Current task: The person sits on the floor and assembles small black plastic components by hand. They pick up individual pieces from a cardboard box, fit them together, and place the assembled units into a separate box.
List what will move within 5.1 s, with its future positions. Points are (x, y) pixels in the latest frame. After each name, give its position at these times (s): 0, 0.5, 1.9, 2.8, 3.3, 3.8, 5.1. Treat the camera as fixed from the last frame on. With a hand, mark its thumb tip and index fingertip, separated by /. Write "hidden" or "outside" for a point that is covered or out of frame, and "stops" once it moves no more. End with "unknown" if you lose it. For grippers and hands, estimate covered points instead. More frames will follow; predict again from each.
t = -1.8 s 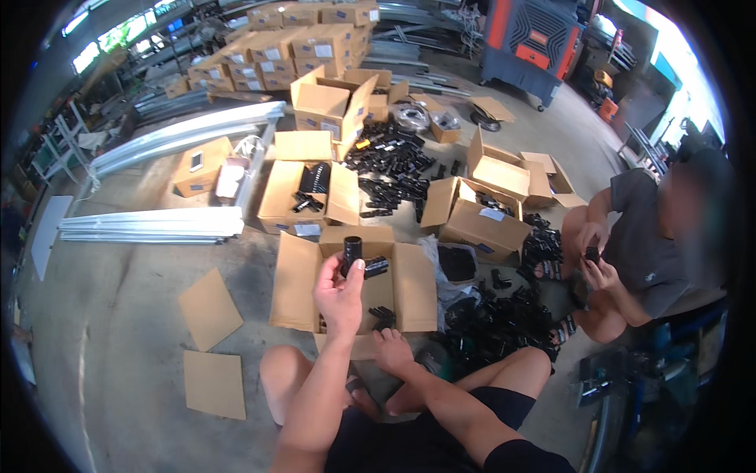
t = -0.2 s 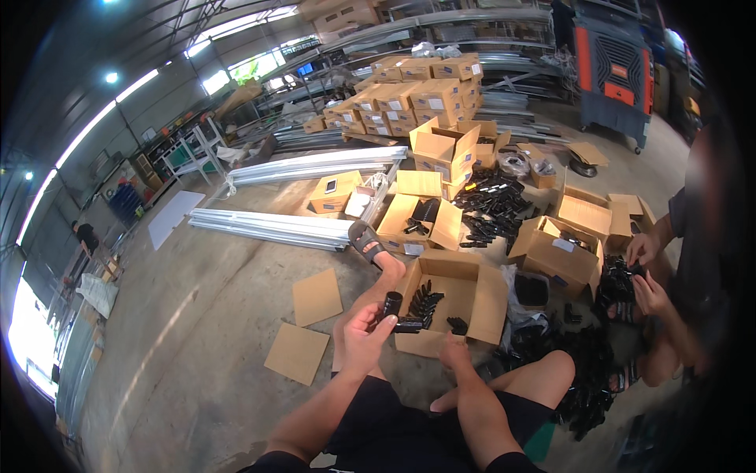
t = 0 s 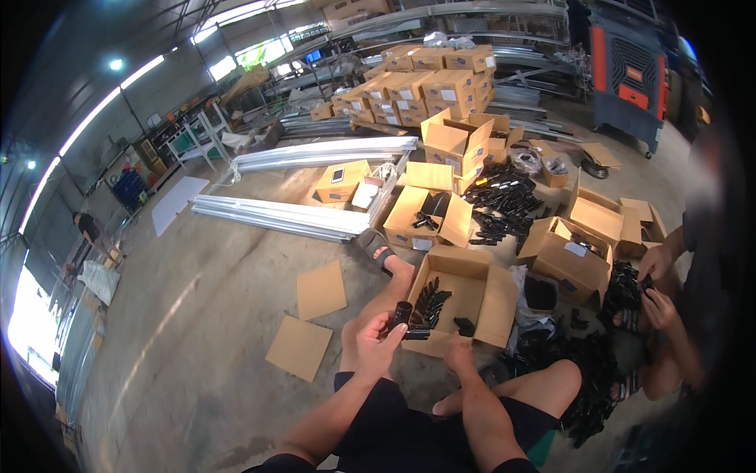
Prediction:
black L-shaped pipe connector: (404, 323) (395, 297) (442, 306) (452, 310) (454, 313) (454, 313) (466, 325)
left hand: (405, 326)/(402, 312) (401, 302)/(396, 295) (443, 308)/(442, 300) (454, 319)/(450, 302) (451, 319)/(448, 306) (453, 326)/(450, 310) (458, 331)/(458, 321)
right hand: (445, 356)/(460, 332) (420, 338)/(398, 350) (531, 334)/(535, 344) (537, 293)/(541, 292) (490, 311)/(490, 305) (456, 319)/(453, 311) (466, 328)/(467, 319)

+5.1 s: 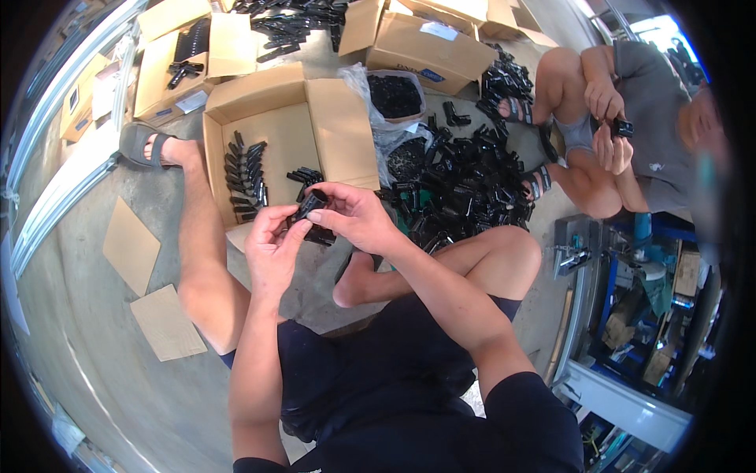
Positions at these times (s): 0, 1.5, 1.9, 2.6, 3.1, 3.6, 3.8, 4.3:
black L-shaped pipe connector: (311, 209) (295, 220) (282, 221) (295, 242) (314, 233) (318, 227) stops
small metal nut: hidden hidden (379, 119) (308, 231) hidden hidden hidden hidden
left hand: (305, 225)/(295, 210) (281, 214)/(279, 211) (266, 217)/(265, 213) (281, 247)/(273, 240) (307, 243)/(295, 237) (316, 242)/(302, 233) stops
right hand: (314, 215)/(307, 195) (391, 159)/(390, 158) (379, 126)/(379, 121) (316, 233)/(313, 224) (327, 231)/(325, 227) (334, 233)/(331, 231) stops

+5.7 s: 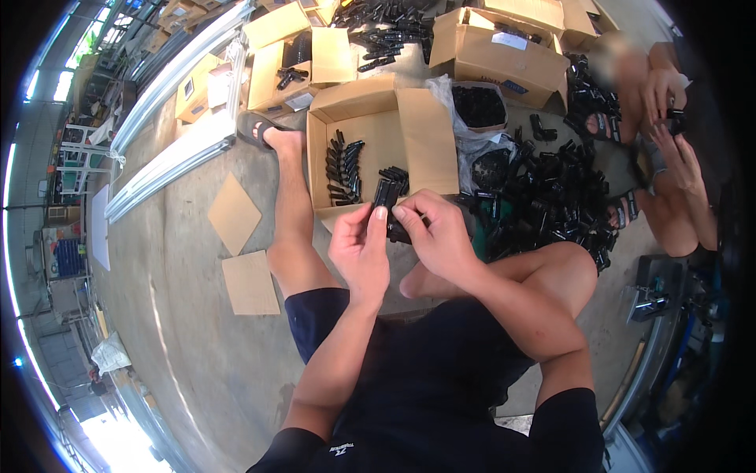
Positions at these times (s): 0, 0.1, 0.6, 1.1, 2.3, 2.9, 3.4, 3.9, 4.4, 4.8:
black L-shaped pipe connector: (386, 206) (390, 205) (377, 220) (372, 217) (388, 208) stops
left hand: (380, 212)/(372, 205) (381, 209)/(374, 204) (359, 213)/(361, 209) (358, 215)/(358, 209) (380, 215)/(374, 208) stops

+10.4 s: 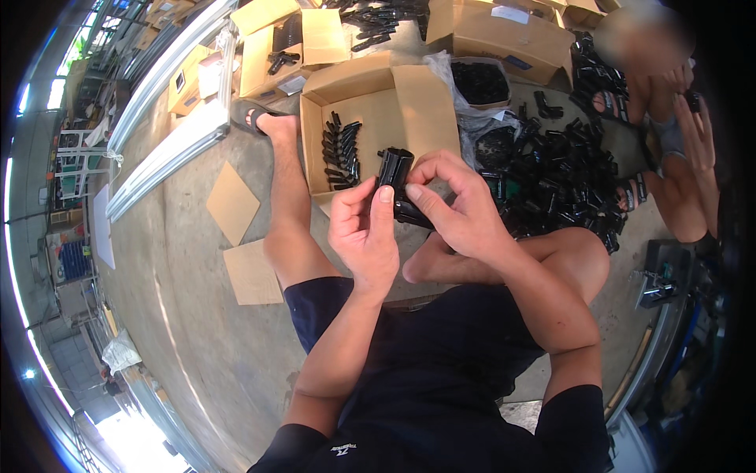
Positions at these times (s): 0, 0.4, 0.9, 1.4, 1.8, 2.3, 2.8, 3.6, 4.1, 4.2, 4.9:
black L-shaped pipe connector: (396, 181) (401, 179) (382, 168) (584, 187) hidden hidden hidden hidden hidden hidden hidden
left hand: (384, 193)/(377, 182) (386, 191)/(379, 180) (366, 184)/(365, 176) (256, 228)/(263, 219) (286, 281)/(308, 266) (276, 276)/(302, 269) (218, 242)/(249, 253) (259, 195)/(264, 190) (345, 138)/(356, 145) (339, 133)/(350, 140) (336, 140)/(345, 145)
right hand: (414, 196)/(415, 190) (413, 193)/(415, 187) (399, 194)/(400, 185) (578, 193)/(583, 184) (589, 197)/(591, 198) (579, 186)/(582, 184) (558, 186)/(563, 178) (516, 176)/(524, 157) (482, 95)/(486, 94) (480, 91)/(483, 89) (474, 92)/(476, 83)

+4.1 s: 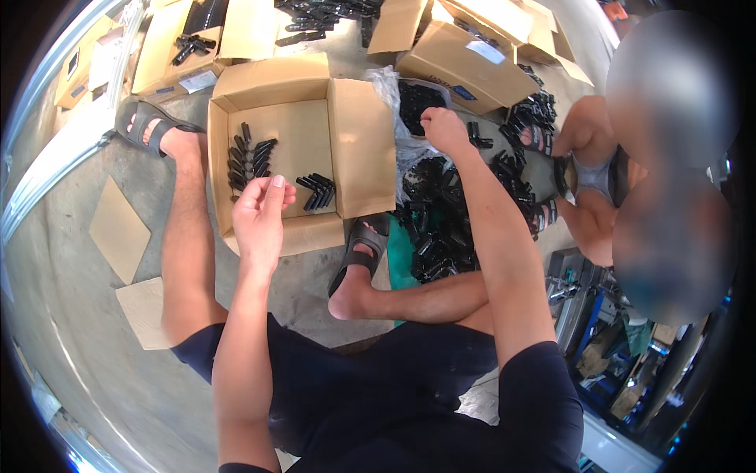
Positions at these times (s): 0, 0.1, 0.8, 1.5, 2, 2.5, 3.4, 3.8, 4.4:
black L-shaped connector half: (256, 144) (256, 144) (256, 144) (256, 144) (253, 149) (227, 171) (314, 229) (339, 253) (349, 266)
black L-shaped connector half: hidden hidden hidden hidden (297, 193) (314, 203) (364, 264) (376, 287) (385, 294)
left hand: (277, 178)/(287, 186) (273, 175)/(285, 183) (262, 177)/(270, 184) (301, 194)/(289, 203) (233, 169)/(239, 166) (190, 183)/(211, 165) (341, 269)/(324, 228) (369, 291)/(355, 256) (386, 308)/(370, 274)
right hand: (422, 123)/(424, 121) (417, 115)/(419, 113) (406, 114)/(410, 103) (286, 137)/(280, 130) (275, 150)/(273, 145) (295, 177)/(300, 169) (387, 243)/(386, 253) (390, 300)/(383, 256) (397, 290)/(384, 262)

